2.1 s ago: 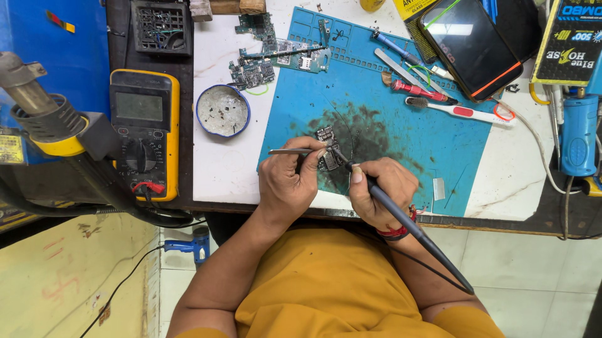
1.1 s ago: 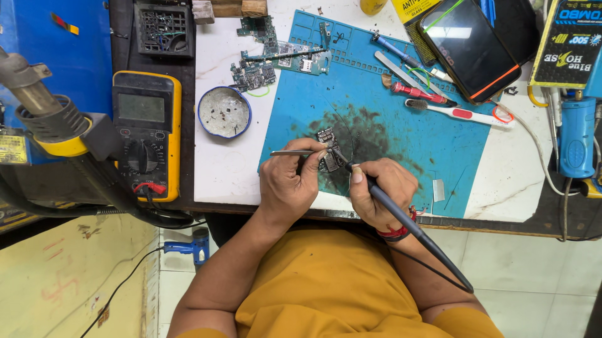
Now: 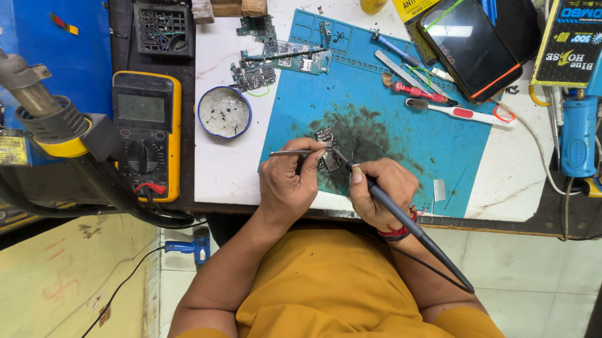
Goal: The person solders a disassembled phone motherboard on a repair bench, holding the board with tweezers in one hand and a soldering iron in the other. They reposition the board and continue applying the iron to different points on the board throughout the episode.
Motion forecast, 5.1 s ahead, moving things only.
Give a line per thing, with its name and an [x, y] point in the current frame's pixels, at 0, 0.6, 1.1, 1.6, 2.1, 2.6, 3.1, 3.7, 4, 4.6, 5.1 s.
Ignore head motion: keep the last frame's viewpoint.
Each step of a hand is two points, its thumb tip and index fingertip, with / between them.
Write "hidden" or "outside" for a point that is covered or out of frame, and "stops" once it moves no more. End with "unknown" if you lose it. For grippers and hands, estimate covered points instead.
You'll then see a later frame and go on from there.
metal tweezers: [298, 152] [297, 153] [298, 152] [295, 153] [298, 152] [298, 153] [296, 147] [294, 150] [290, 150] [261, 151] [273, 145]
gray-blue soldering iron: [391, 205] [393, 206] [391, 205] [395, 207] [391, 205] [391, 205] [394, 202] [392, 206] [390, 199] [347, 176] [352, 176]
left hand: [319, 149]/[318, 145] [320, 149]/[317, 146] [320, 149]/[318, 147] [318, 150]/[317, 146] [319, 148]/[317, 146] [319, 149]/[317, 148] [318, 146]/[315, 143] [318, 149]/[315, 146] [316, 150]/[312, 145] [293, 149]/[286, 141] [302, 145]/[296, 137]
right hand: [357, 168]/[362, 170] [360, 168]/[363, 171] [357, 169]/[361, 170] [360, 168]/[365, 173] [358, 168]/[362, 171] [359, 167]/[363, 172] [361, 167]/[365, 171] [359, 170]/[362, 173] [362, 168]/[363, 157] [330, 172]/[335, 138] [346, 163]/[341, 140]

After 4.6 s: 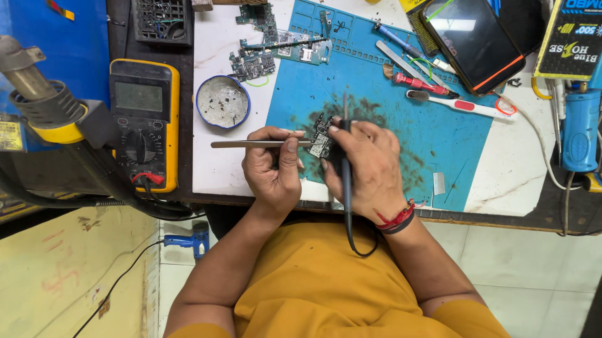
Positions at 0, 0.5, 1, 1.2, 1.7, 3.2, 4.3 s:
metal tweezers: [261, 144] [273, 137] [282, 140] stops
gray-blue soldering iron: [346, 169] [351, 169] [396, 201] [392, 204] [388, 200] [387, 199] [382, 201]
left hand: [293, 141]/[285, 133] [301, 137]/[296, 129] [311, 140]/[305, 137] stops
right hand: [329, 166]/[334, 130] [345, 156]/[341, 133] [361, 170]/[366, 172] [354, 172]/[359, 174] [349, 168]/[353, 169] stops

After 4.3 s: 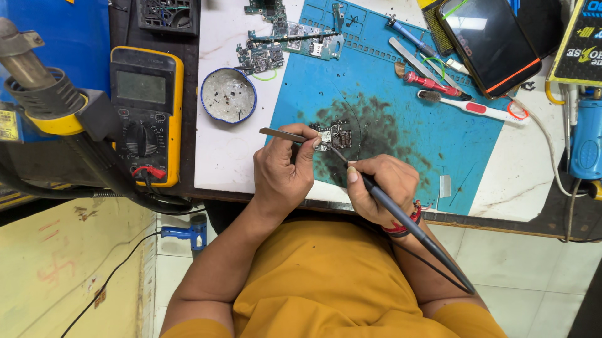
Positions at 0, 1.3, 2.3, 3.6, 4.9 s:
gray-blue soldering iron: [387, 202] [386, 202] [388, 202] [357, 177] [397, 193]
right hand: [353, 167]/[358, 168] [352, 167]/[357, 167] [354, 166]/[358, 166] [339, 157]/[341, 136] [356, 158]/[359, 155]

